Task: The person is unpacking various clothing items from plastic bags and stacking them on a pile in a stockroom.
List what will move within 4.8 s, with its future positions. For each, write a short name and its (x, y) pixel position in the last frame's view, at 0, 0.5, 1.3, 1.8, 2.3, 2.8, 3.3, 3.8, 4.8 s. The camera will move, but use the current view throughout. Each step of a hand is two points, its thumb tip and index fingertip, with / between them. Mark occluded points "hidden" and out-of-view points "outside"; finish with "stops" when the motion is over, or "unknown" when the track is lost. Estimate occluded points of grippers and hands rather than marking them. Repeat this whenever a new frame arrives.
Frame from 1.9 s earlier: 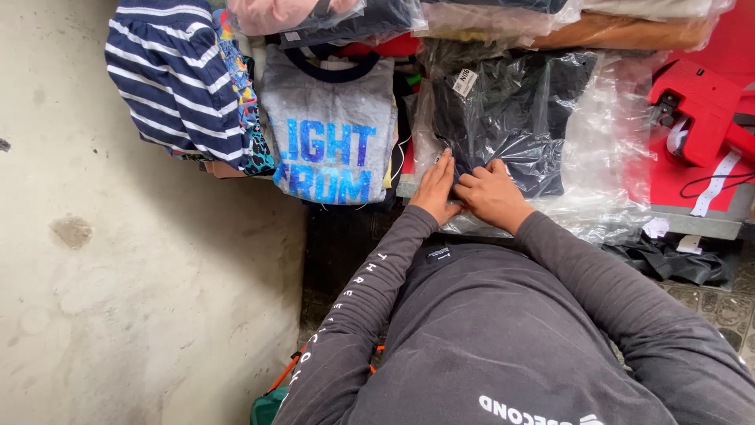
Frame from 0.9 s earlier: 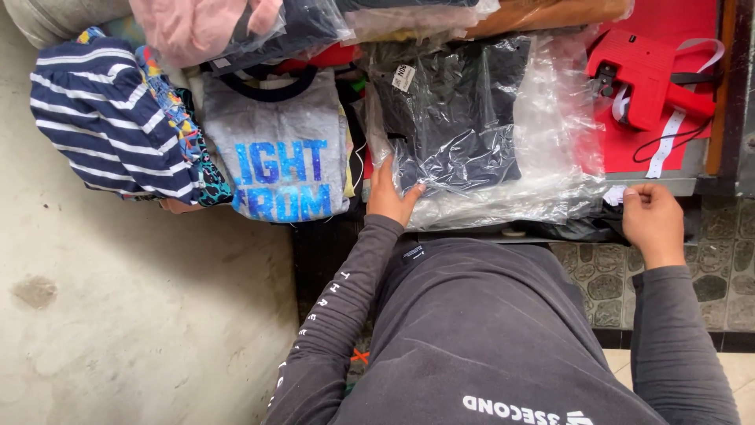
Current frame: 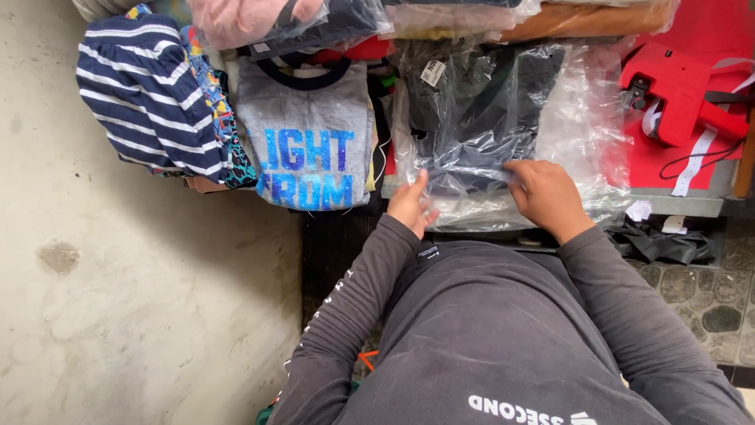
navy T-shirt with green collar: (478, 120) (478, 120) (478, 120) (485, 128) (475, 187) (386, 116) (488, 148) (490, 148) (293, 139)
clear plastic bag of the navy T-shirt: (478, 123) (482, 125) (483, 133) (492, 135) (491, 142) (517, 136) (548, 139) (560, 133) (503, 148)
left hand: (425, 168)/(408, 182) (450, 217)/(448, 198) (460, 212)/(465, 210) (470, 162)/(470, 165) (449, 221)/(458, 208) (371, 157)/(353, 109) (453, 200)/(475, 185) (455, 163)/(439, 140) (308, 138)/(251, 112)
right hand: (511, 182)/(506, 166) (560, 152)/(547, 139) (537, 134)/(568, 122) (549, 111)/(543, 113) (549, 107)/(541, 108) (582, 106)/(589, 101) (598, 119)/(601, 120) (526, 153)/(541, 143) (503, 169)/(519, 152)

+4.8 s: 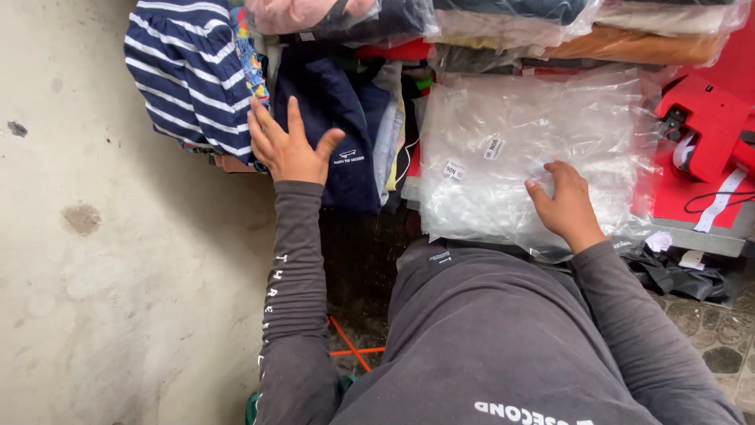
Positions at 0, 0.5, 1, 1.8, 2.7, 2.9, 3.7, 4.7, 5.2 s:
clear plastic bag of the navy T-shirt: (531, 163) (531, 159) (522, 147) (493, 150) (540, 161) (541, 160) (552, 163) (549, 157) (558, 178)
left hand: (343, 130)/(291, 99) (382, 123)/(374, 100) (444, 143)/(441, 136) (418, 169)/(423, 169) (434, 207)/(424, 215) (456, 207)/(419, 177) (436, 136)/(433, 142) (480, 219)/(464, 157) (495, 185)/(465, 132)
right hand: (529, 183)/(546, 168) (508, 213)/(522, 167) (590, 183)/(610, 147) (531, 175)/(568, 162) (645, 111)/(660, 105) (629, 129)/(650, 99) (659, 127)/(652, 121) (634, 196)/(650, 165) (562, 188)/(599, 163)

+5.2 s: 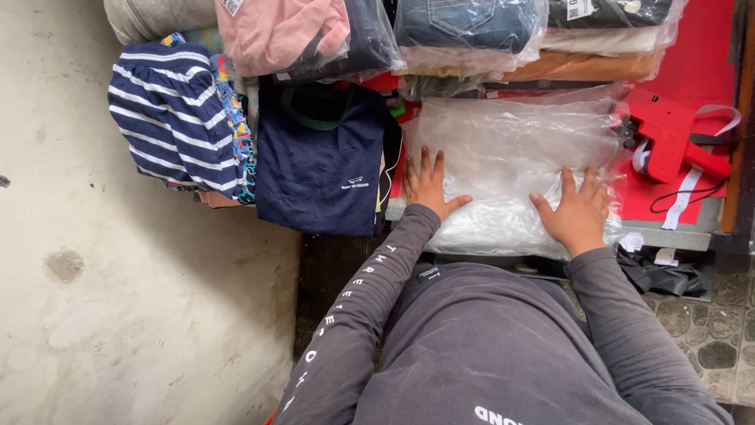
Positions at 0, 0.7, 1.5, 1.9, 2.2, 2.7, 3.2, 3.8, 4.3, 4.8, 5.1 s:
black polka-dot shirt: (609, 13) (595, 4) (516, 151) (518, 156) (517, 155) (518, 155) (517, 155) (511, 156) (513, 156) (507, 155) (507, 150)
clear plastic bag of the polka-dot shirt: (611, 14) (595, 4) (518, 151) (520, 156) (520, 155) (520, 154) (519, 155) (513, 154) (515, 154) (509, 148) (507, 144)
small white sticker: hidden hidden (461, 203) (460, 201) (461, 198) (465, 199) (470, 204) (632, 240) hidden hidden hidden
left hand: (472, 199)/(439, 151) (485, 205)/(470, 176) (458, 204)/(455, 189) (450, 200)/(457, 192) (454, 203)/(457, 191) (465, 184)/(455, 180) (458, 183)/(456, 189) (472, 209)/(448, 184) (474, 204)/(452, 189) (455, 177)/(455, 180) (440, 171)/(460, 168)
right hand: (534, 196)/(566, 170) (596, 27)/outside (504, 209)/(496, 195) (470, 203)/(468, 197) (471, 204)/(468, 196) (470, 200)/(471, 199) (469, 205)/(472, 204) (644, 243)/(639, 257) (598, 217)/(609, 212) (544, 182)/(538, 170) (537, 188)/(582, 173)

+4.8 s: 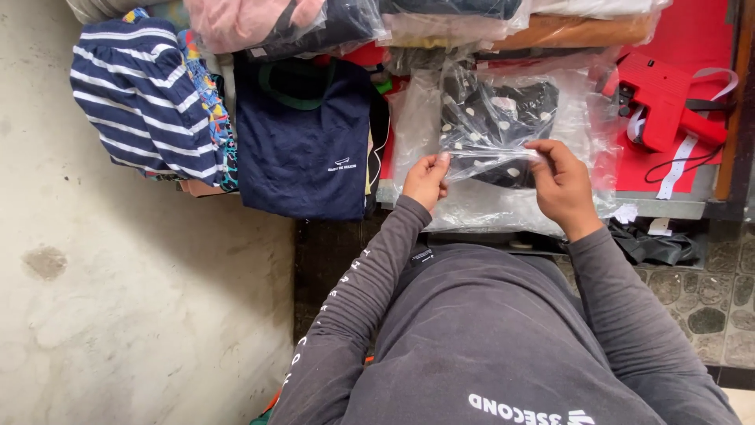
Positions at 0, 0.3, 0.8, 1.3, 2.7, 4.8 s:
black polka-dot shirt: (498, 130) (497, 124) (488, 127) (488, 142) (477, 140) (659, 127)
clear plastic bag of the polka-dot shirt: (499, 123) (497, 119) (500, 126) (502, 146) (498, 147) (485, 155)
left hand: (445, 155)/(445, 159) (429, 149)/(449, 146) (426, 169)/(425, 154) (426, 162)/(422, 150) (423, 172)/(415, 141) (431, 139)/(427, 126)
right hand: (536, 156)/(529, 144) (529, 163)/(575, 146) (582, 189)/(580, 143) (577, 160)/(578, 155) (586, 177)/(578, 164) (664, 142)/(677, 150)

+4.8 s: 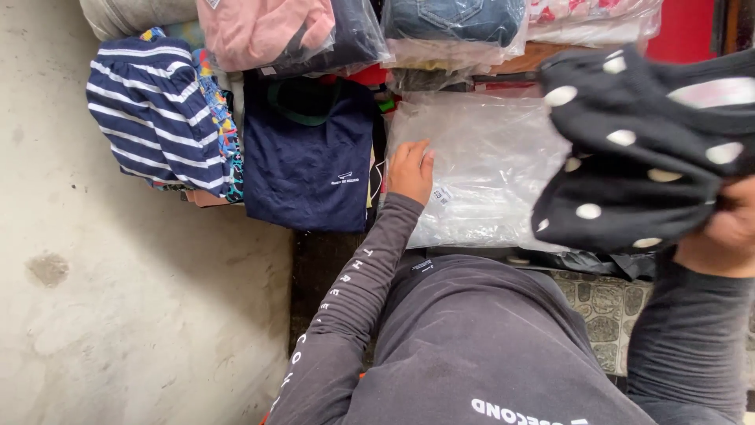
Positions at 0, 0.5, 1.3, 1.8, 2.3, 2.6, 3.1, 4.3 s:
black polka-dot shirt: (649, 148) (478, 164) (295, 143) stops
left hand: (431, 154)/(428, 142) (477, 186)/(432, 151) (339, 167)/(308, 128) (459, 192)/(441, 195) (395, 184)/(386, 183) (399, 196)/(386, 168) (453, 195)/(425, 153) (458, 192)/(435, 148)
right hand: (654, 162)/(666, 170) (497, 176)/(501, 166) (482, 199)/(482, 180) (508, 182)/(539, 153) (590, 147)/(608, 136) (538, 179)/(554, 154) (555, 211)/(553, 176) (474, 200)/(491, 162)

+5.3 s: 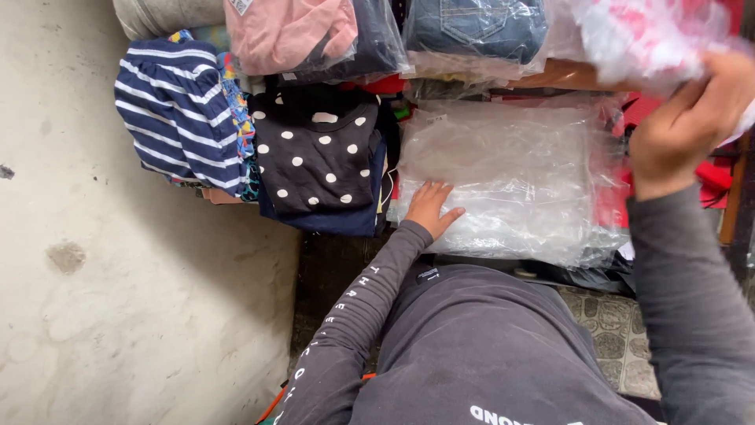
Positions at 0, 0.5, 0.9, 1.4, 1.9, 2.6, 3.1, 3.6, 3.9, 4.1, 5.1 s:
red and white patterned dress: (649, 35) (525, 146) (526, 149) (526, 150) (527, 151) (527, 152) (529, 151) (523, 160) (526, 158) (526, 159) (521, 151)
clear plastic bag of the red dress: (649, 38) (534, 149) (533, 152) (533, 153) (534, 154) (535, 155) (536, 154) (530, 163) (533, 160) (533, 161) (524, 160)
left hand: (461, 208)/(451, 186) (452, 195)/(446, 178) (471, 201)/(469, 180) (461, 194)/(458, 192) (473, 206)/(465, 187) (473, 204)/(469, 187) (476, 202)/(474, 183) (454, 206)/(446, 188) (453, 196)/(441, 192) (457, 193)/(436, 198) (475, 220)/(472, 206)
right hand: (698, 83)/(685, 69) (514, 214)/(501, 201) (480, 214)/(477, 203) (484, 208)/(480, 200) (483, 206)/(481, 203) (486, 204)/(484, 201) (497, 195)/(494, 195) (616, 227)/(616, 227) (621, 256)/(626, 261) (616, 259)/(620, 256) (566, 171)/(540, 175)

